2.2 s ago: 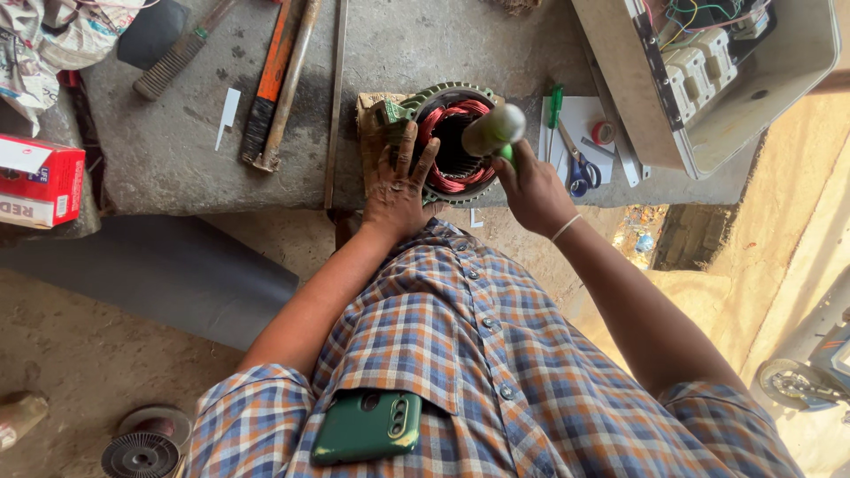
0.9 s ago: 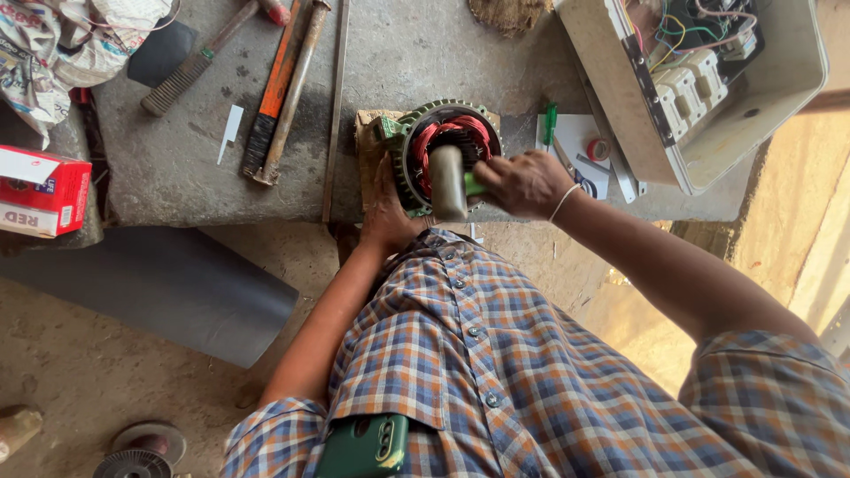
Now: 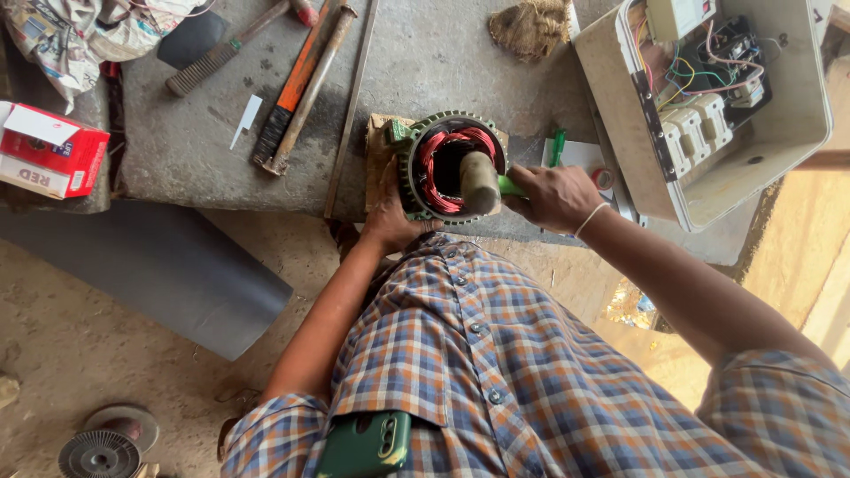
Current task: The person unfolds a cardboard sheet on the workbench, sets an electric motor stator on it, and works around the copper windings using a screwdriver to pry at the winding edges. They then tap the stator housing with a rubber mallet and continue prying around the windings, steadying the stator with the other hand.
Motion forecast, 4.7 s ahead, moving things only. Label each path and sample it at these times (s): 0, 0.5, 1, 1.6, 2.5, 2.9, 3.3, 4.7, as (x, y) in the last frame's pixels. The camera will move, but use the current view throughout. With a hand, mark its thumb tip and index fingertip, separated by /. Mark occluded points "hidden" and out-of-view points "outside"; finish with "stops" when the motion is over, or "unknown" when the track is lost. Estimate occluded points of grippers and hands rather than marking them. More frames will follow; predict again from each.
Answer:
rubber mallet with green handle: (485, 183) (481, 164) (468, 166) (537, 215) (441, 194) (444, 195) (458, 202) (435, 196)
left hand: (444, 227)/(391, 154) (445, 228)/(390, 153) (437, 226)/(386, 152) (428, 89)/(424, 82) (413, 131)/(419, 132) (412, 132)/(421, 134) (420, 128)/(427, 132) (411, 126)/(409, 133)
right hand: (500, 193)/(515, 177) (516, 173)/(509, 152) (493, 170)/(487, 145) (518, 228)/(505, 227) (421, 196)/(415, 206) (425, 196)/(411, 205) (444, 192)/(423, 189) (417, 215)/(423, 231)

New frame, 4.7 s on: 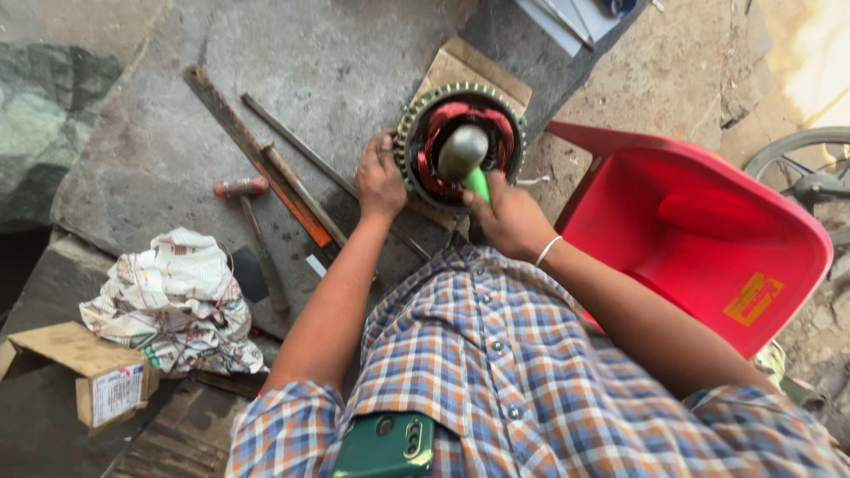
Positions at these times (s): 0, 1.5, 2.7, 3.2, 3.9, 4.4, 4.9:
rubber mallet with green handle: (465, 157) (472, 158) (591, 47) (608, 26) outside (387, 111) (387, 90)
left hand: (386, 135)/(391, 133) (388, 132)/(395, 129) (454, 185)/(452, 188) (448, 170)/(442, 173) (407, 131)/(404, 127) (408, 130)/(383, 133) (412, 131)/(388, 133)
right hand: (471, 191)/(489, 187) (482, 180)/(488, 178) (594, 80)/(592, 88) (607, 57)/(602, 71) (525, 7)/outside (427, 90)/(414, 77) (431, 69)/(420, 54)

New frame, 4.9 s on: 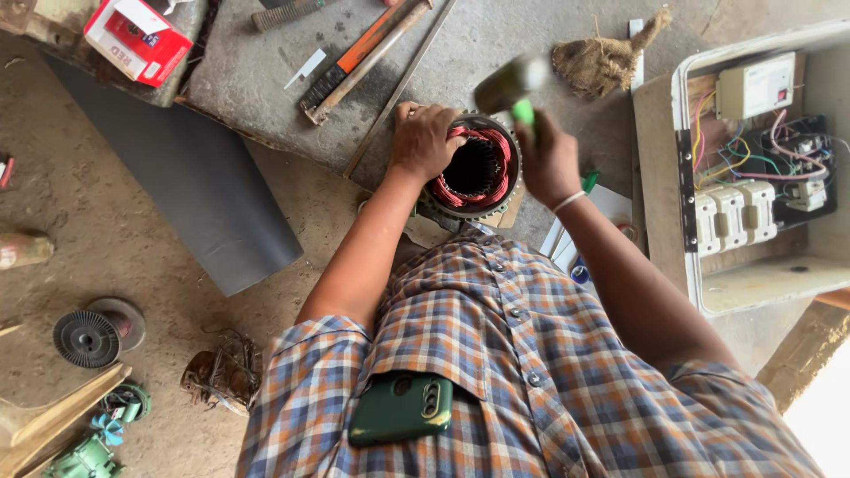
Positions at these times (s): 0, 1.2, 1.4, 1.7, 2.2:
rubber mallet with green handle: (513, 89) hidden hidden hidden (560, 203)
left hand: (462, 138)/(458, 116) (460, 131)/(468, 124) (458, 134)/(466, 109) (460, 120)/(464, 110) (454, 201)/(464, 187)
right hand: (524, 129)/(529, 122) (478, 139)/(472, 125) (480, 140)/(482, 110) (478, 139)/(483, 110) (471, 225)/(473, 188)

